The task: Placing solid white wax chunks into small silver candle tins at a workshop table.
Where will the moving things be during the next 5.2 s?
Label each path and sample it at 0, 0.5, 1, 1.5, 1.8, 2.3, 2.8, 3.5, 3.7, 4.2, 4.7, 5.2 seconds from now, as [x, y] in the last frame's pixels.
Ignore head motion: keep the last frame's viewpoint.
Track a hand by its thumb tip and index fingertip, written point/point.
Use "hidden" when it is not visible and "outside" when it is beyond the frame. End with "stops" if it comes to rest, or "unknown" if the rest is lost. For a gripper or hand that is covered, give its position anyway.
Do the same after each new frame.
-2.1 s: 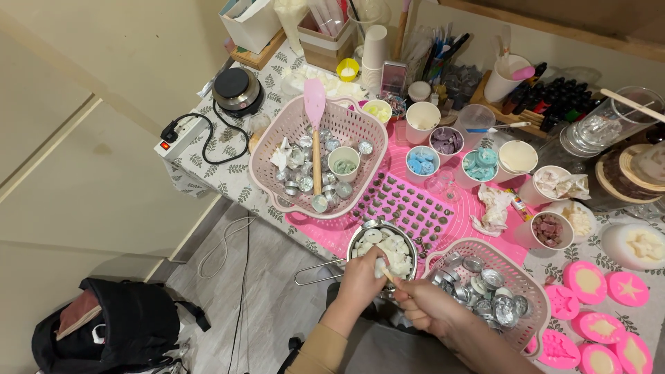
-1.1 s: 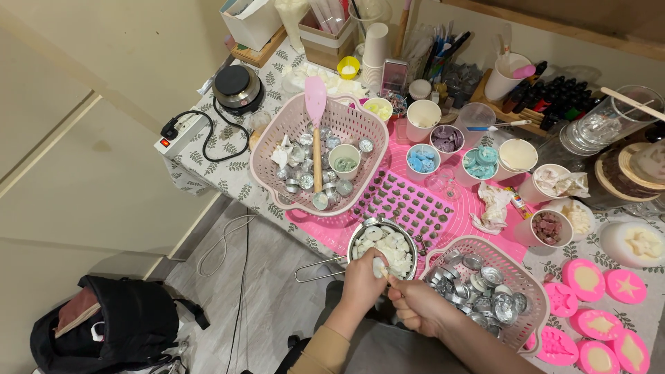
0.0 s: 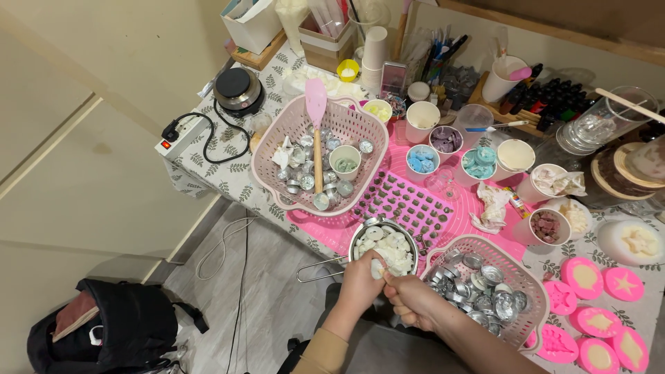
wooden craft stick: [387, 274] [386, 273] [388, 278] [385, 272] [389, 267] [390, 274] [386, 281] [387, 281] [386, 279] [386, 275] [388, 272] [391, 260]
left hand: [389, 273]/[381, 262] [381, 269]/[378, 255] [382, 275]/[379, 261] [388, 272]/[383, 263] [386, 267]/[382, 255] [382, 272]/[381, 255] [381, 276]/[381, 262] [382, 277]/[384, 265] [383, 276]/[382, 263] [386, 276]/[382, 266] [389, 276]/[384, 267] [383, 269]/[372, 251]
right hand: [388, 272]/[397, 293] [393, 275]/[390, 292] [395, 276]/[402, 296] [392, 270]/[393, 292] [397, 266]/[397, 288] [398, 278]/[410, 304] [391, 283]/[404, 307] [394, 280]/[409, 303] [391, 279]/[404, 303] [389, 273]/[401, 298] [387, 270]/[394, 297] [396, 268]/[391, 276]

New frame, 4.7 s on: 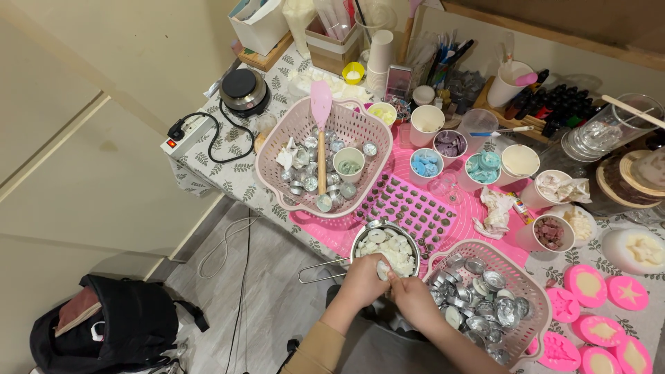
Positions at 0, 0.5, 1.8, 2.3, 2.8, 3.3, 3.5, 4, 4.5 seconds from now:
wooden craft stick: [391, 274] [394, 262] [394, 265] [394, 264] [391, 267] [400, 262] [396, 264] stops
small silver tealight tin with white wax: [382, 269] [375, 262] [379, 256] [379, 256] [382, 263] [386, 255] [387, 259] [386, 261] [385, 265]
left hand: [392, 279]/[387, 269] [386, 271]/[376, 253] [389, 269]/[382, 248] [380, 259]/[381, 242] [381, 270]/[385, 257] [391, 264]/[390, 246] [387, 264]/[389, 253] [383, 263]/[389, 255] [384, 267]/[394, 262]
right hand: [389, 272]/[396, 300] [400, 270]/[394, 279] [405, 272]/[399, 281] [401, 272]/[394, 284] [400, 276]/[393, 286] [407, 270]/[403, 278] [404, 269]/[402, 277] [403, 269]/[404, 282] [404, 268]/[404, 276]

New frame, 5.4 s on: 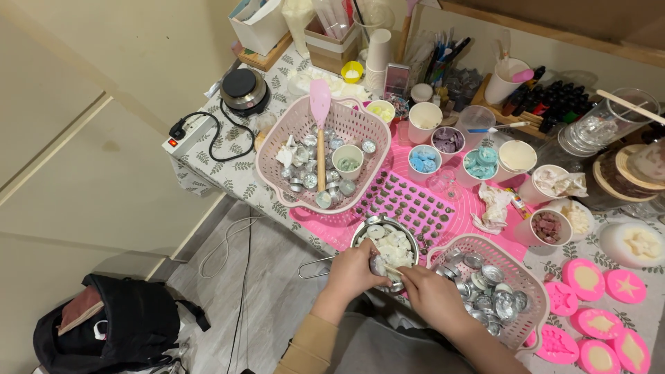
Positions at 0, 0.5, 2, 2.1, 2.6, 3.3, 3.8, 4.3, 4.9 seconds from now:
wooden craft stick: [394, 271] [474, 273] [395, 272] [395, 271] [390, 271] [394, 275] [388, 271] stops
small silver tealight tin with white wax: hidden [436, 284] [382, 260] [382, 259] [381, 258] [380, 257] [380, 257] [381, 261] [383, 262]
left hand: [390, 285]/[372, 254] [445, 303]/[438, 272] [371, 255]/[388, 251] [374, 255]/[386, 249] [374, 258]/[382, 248] [374, 255]/[380, 245] [375, 256]/[381, 244] [376, 261]/[381, 250] [377, 264]/[381, 250]
right hand: [404, 279]/[399, 271] [472, 281]/[477, 273] [403, 275]/[399, 291] [403, 275]/[396, 290] [399, 274]/[395, 286] [399, 274]/[391, 285] [395, 276]/[407, 297] [392, 278]/[394, 300] [393, 277]/[398, 300]

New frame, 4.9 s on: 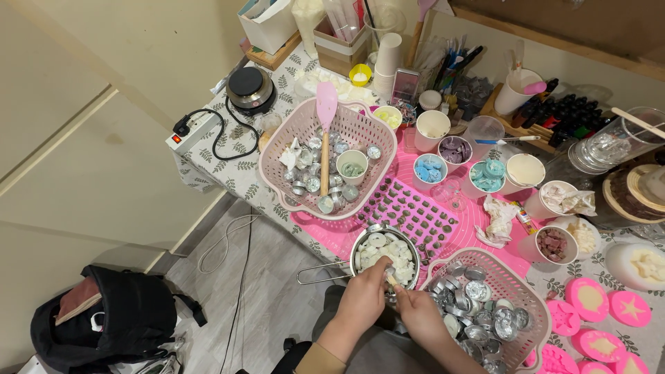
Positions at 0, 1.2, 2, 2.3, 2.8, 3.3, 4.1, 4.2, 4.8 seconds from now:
wooden craft stick: [393, 282] [398, 278] hidden hidden [397, 261] [396, 266] [392, 269] stops
small silver tealight tin with white wax: [389, 273] [391, 272] [392, 272] [393, 268] [388, 262] [380, 259] [380, 266] stops
left hand: [383, 275]/[387, 260] [385, 270]/[394, 260] [388, 266]/[398, 266] [389, 259]/[400, 262] [382, 256]/[391, 251] [384, 273]/[381, 248] [378, 265]/[379, 253] stops
right hand: [397, 287]/[400, 311] [400, 274]/[402, 301] [397, 277]/[400, 295] [397, 274]/[400, 289] [398, 263]/[403, 279] [400, 271]/[398, 269] [402, 274]/[399, 280] stops

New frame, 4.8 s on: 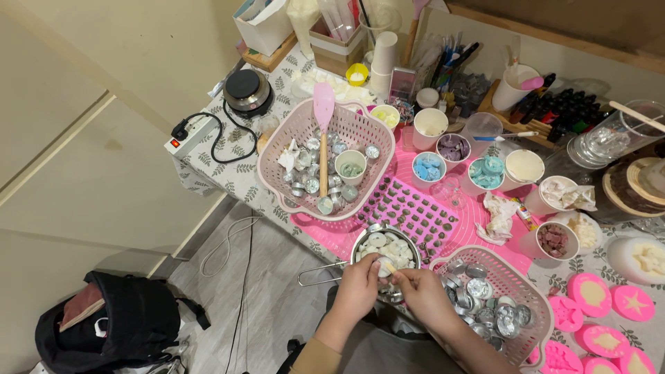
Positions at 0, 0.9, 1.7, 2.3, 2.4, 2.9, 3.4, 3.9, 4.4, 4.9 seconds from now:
wooden craft stick: [390, 268] [395, 272] [398, 264] [396, 265] [396, 266] [404, 268] [392, 272] [403, 261] [391, 268] [393, 276]
left hand: [377, 262]/[382, 257] [384, 262]/[392, 266] [377, 256]/[392, 265] [381, 249]/[396, 260] [383, 250]/[396, 259] [378, 252]/[386, 245] [383, 266]/[388, 250] [388, 277]/[382, 252] [388, 280]/[380, 244] [380, 277]/[381, 253]
right hand: [397, 275]/[394, 283] [398, 279]/[395, 278] [402, 268]/[399, 267] [398, 267]/[402, 279] [398, 266]/[404, 277] [406, 269]/[416, 271] [399, 273]/[394, 290] [412, 266]/[408, 278] [402, 277]/[398, 293] [403, 282]/[398, 297]

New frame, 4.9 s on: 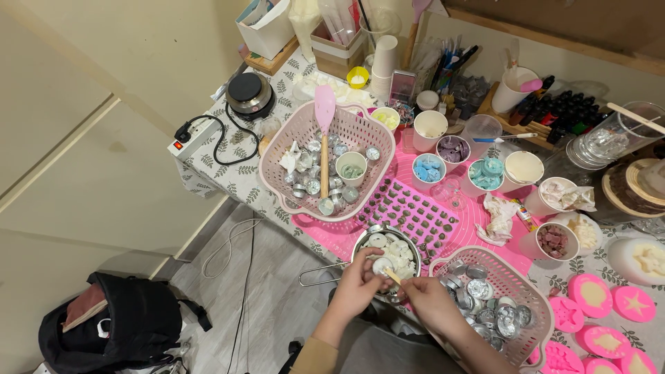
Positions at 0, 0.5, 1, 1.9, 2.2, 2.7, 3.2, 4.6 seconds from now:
wooden craft stick: [394, 276] [392, 273] [392, 274] [396, 276] [400, 263] stops
left hand: [381, 277]/[382, 253] [379, 261]/[380, 252] [379, 262]/[386, 256] [385, 263]/[395, 264] [377, 245]/[395, 251] [388, 247]/[396, 256] [399, 251]/[399, 264] [377, 247]/[390, 249]
right hand: [404, 282]/[399, 297] [401, 280]/[390, 290] [399, 280]/[393, 290] [402, 284]/[401, 284] [405, 271]/[403, 273] [403, 274]/[401, 275] [399, 273]/[401, 271] [409, 273]/[408, 267]

